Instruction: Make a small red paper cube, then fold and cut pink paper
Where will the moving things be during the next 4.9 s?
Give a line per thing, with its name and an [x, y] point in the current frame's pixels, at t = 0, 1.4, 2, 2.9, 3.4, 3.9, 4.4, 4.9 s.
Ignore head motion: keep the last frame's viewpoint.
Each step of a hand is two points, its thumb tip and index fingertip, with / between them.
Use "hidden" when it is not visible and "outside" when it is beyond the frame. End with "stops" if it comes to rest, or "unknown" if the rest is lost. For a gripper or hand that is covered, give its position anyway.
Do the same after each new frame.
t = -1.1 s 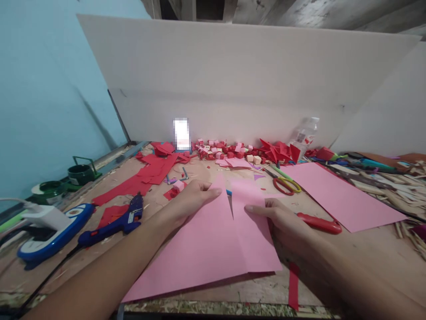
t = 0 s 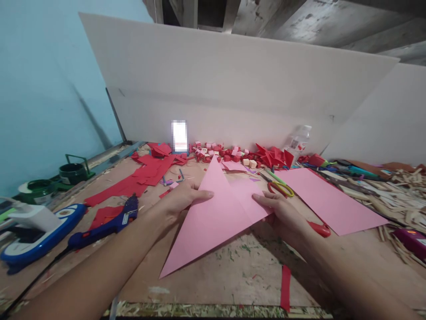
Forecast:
pink paper sheet with diagonal crease: [210, 218] [205, 199] [241, 230] [234, 249] [226, 256] [227, 253] [227, 254] [227, 250]
narrow pink paper strip: [252, 199] [260, 189] [254, 195] stops
left hand: [218, 197]/[214, 199] [211, 180]/[205, 179] [241, 260]/[249, 255] [214, 233]/[207, 244] [201, 247]/[190, 249] [205, 243]/[193, 248] stops
right hand: [249, 197]/[255, 201] [258, 191]/[264, 188] [259, 211]/[251, 204] [246, 232]/[247, 235] [245, 236]/[249, 245] [247, 232]/[247, 240] stops

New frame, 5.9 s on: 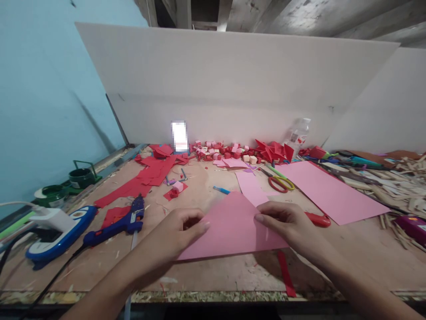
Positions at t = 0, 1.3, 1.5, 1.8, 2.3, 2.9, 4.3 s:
pink paper sheet with diagonal crease: [232, 229] [236, 258] [233, 249] [231, 243] [229, 240] [237, 240] [234, 225]
left hand: [212, 223]/[204, 237] [210, 234]/[211, 206] [203, 212]/[199, 193] [202, 210]/[197, 193] [198, 211]/[197, 194] [215, 263]/[224, 253] [222, 224]/[220, 225]
right hand: [254, 216]/[253, 223] [290, 262]/[285, 272] [292, 277]/[282, 287] [286, 269]/[277, 279] [280, 271]/[271, 279] [279, 269]/[259, 268] [320, 218]/[293, 213]

